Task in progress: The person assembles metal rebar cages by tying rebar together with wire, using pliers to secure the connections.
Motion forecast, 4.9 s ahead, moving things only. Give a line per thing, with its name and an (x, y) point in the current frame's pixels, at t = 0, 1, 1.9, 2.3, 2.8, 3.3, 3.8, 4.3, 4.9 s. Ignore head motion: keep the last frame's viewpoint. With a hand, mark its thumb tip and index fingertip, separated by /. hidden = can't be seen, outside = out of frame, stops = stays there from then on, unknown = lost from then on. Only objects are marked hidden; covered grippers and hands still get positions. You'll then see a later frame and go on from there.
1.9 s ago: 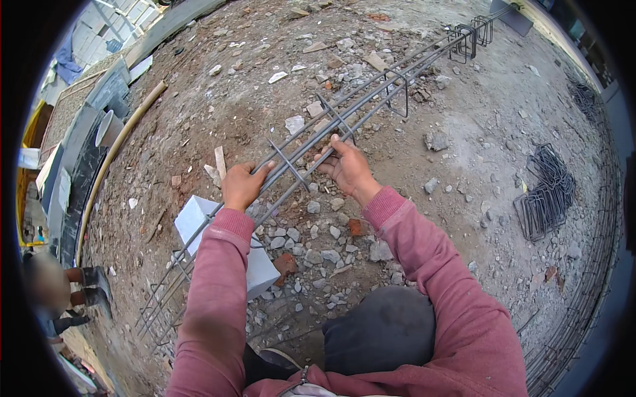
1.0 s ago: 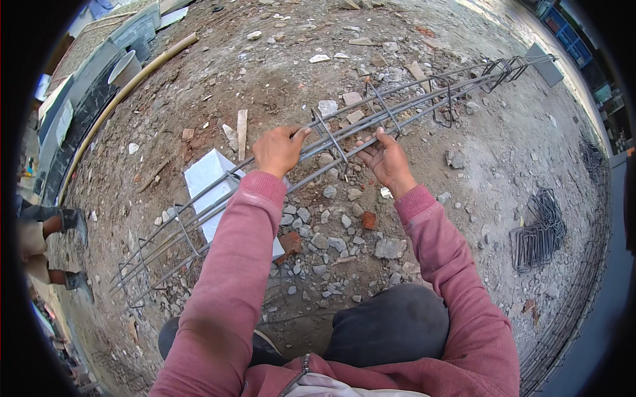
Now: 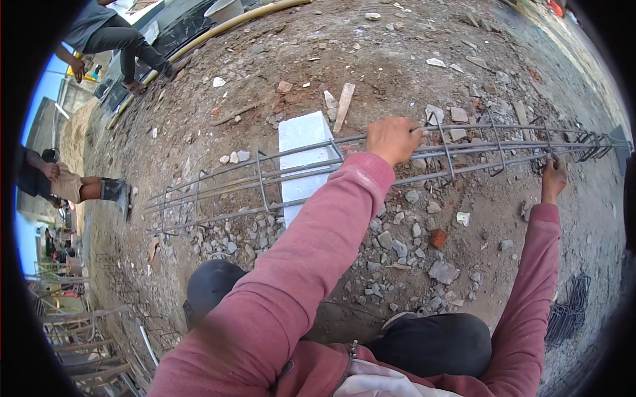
long rebar cage: (427, 151) (443, 149) (448, 150) (433, 152) (413, 180) stops
left hand: (428, 133)/(420, 128) (417, 127)/(405, 123) (420, 129)/(403, 125) (432, 141)/(416, 115) (471, 285)/(488, 245) (467, 345)/(492, 328) outside unknown
right hand: (551, 156)/(555, 154) (520, 164)/(518, 162) (512, 169)/(507, 167) (472, 212)/(470, 212) (399, 272)/(405, 253) (413, 295)/(421, 274) (416, 279)/(423, 268) outside (589, 211)/(590, 213)

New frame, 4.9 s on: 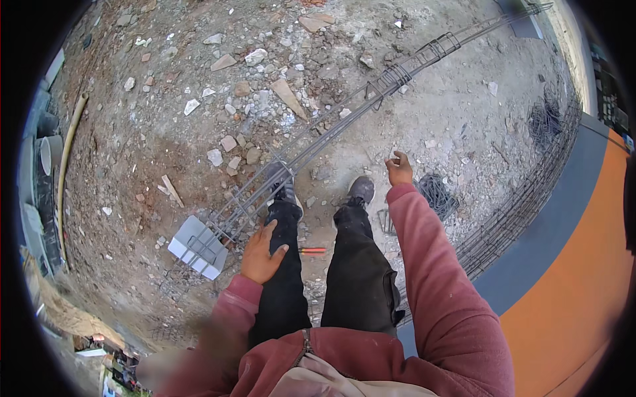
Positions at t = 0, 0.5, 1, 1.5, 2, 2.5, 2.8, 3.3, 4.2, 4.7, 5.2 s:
long rebar cage: (333, 127) (333, 127) (323, 139) (352, 114) (356, 112) (352, 116) (350, 118) (348, 119) (351, 122) (349, 122) (328, 143)
left hand: (284, 248)/(272, 221) (316, 130)/(307, 113) (268, 104)/(266, 93) (343, 127)/(333, 99) (341, 125)/(332, 102) (325, 106)/(320, 106) (324, 106)/(320, 106) (320, 102)/(317, 102) (324, 101)/(314, 108) (330, 103)/(315, 106) (265, 108)/(262, 110)
right hand: (381, 162)/(391, 154) (369, 116)/(369, 113) (336, 141)/(338, 133) (384, 107)/(403, 101) (399, 91)/(405, 87) (390, 76)/(393, 68) (390, 79)/(394, 67) (372, 118)/(374, 117) (371, 99)/(373, 109) (369, 100)/(369, 110) (374, 98)/(376, 108)

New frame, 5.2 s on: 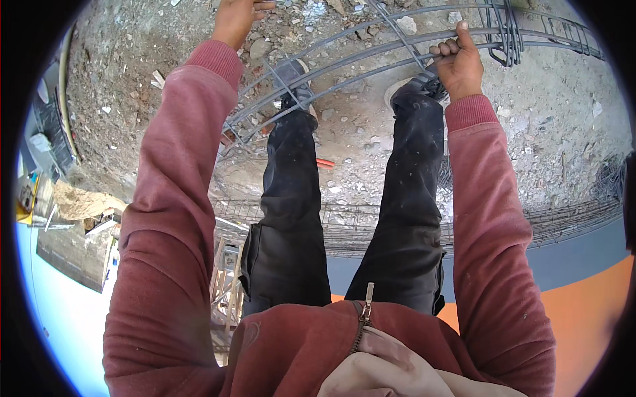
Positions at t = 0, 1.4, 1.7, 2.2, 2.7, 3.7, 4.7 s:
long rebar cage: (363, 58) (450, 33) (451, 33) (452, 36) (451, 34) (450, 31) (464, 32)
left hand: outside (394, 58)/(389, 53) (393, 60)/(391, 56) (400, 59)/(399, 55) (399, 60)/(397, 57) (395, 58)/(391, 56) (395, 56)/(390, 54)
right hand: (459, 23)/(456, 39) (549, 41)/(562, 44) (562, 44)/(564, 46) unknown

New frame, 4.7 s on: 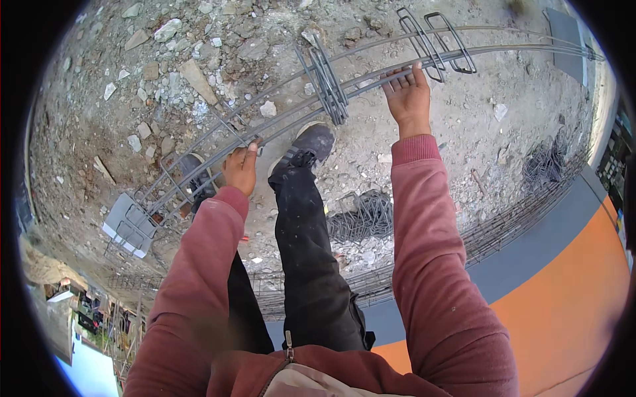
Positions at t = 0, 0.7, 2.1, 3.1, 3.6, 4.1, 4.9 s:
long rebar cage: (308, 104) (325, 94) (359, 73) (372, 54) (405, 50) (455, 54) (493, 48)
left hand: (253, 146)/(254, 142) (260, 91)/(251, 85) (354, 45)/(342, 33) (350, 108)/(351, 80) (355, 110)/(343, 92) (345, 123)/(331, 101) (491, 58)/(485, 41)
right hand: (417, 64)/(404, 71) (414, 56)/(408, 64) (401, 65)/(394, 72) (396, 156)/(387, 153) (480, 77)/(469, 75) (516, 49)/(511, 47) (515, 45)/(508, 47)

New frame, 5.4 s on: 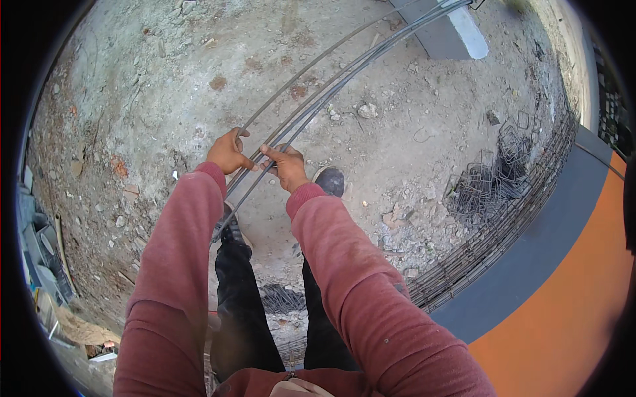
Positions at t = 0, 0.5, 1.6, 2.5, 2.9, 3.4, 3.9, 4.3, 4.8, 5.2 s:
long rebar cage: (273, 137) (274, 129) (344, 85) (369, 71) (370, 69) (375, 54) (380, 49) (382, 48) (398, 35) (369, 51)
left hand: (252, 169)/(245, 137) (253, 154)/(249, 119) (335, 140)/(295, 129) (326, 155)/(296, 138) (348, 136)/(317, 112) (401, 81)/(372, 62) (397, 80)/(377, 69) (396, 79)/(374, 64) (393, 30)/(381, 24) (417, 63)/(407, 41)
right hand: (264, 146)/(271, 150) (265, 144)/(265, 152) (376, 87)/(372, 86) (421, 26)/(420, 31) (424, 22)/(423, 25) (419, 15)/(417, 19) (418, 16)/(418, 24) (431, 18)/(427, 26) (435, 26)/(433, 32) (433, 26)/(432, 33)

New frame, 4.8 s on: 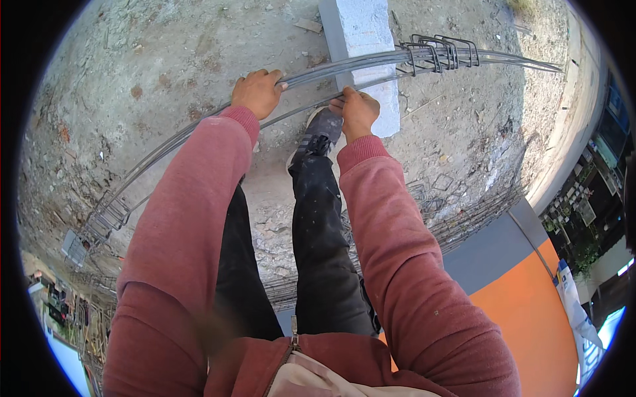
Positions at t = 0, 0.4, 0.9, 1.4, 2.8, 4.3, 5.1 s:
long rebar cage: (303, 81) (260, 97) (233, 115) (298, 78) (304, 84) (366, 57) (388, 50)
cluster of dark steel stirrups: (439, 55) (439, 55) (439, 55) (439, 55) (419, 65) (451, 56) (448, 55)
left hand: (283, 87)/(278, 74) (290, 132)/(289, 106) (295, 145)/(289, 106) (273, 125)/(270, 95) (305, 110)/(290, 66) (417, 76)/(446, 65) (415, 56)/(424, 38)
right hand: (346, 85)/(342, 90) (345, 84)/(342, 90) (362, 129)/(361, 136) (419, 101)/(426, 99) (409, 102)/(415, 105) (455, 73)/(455, 66) (448, 53)/(446, 49)

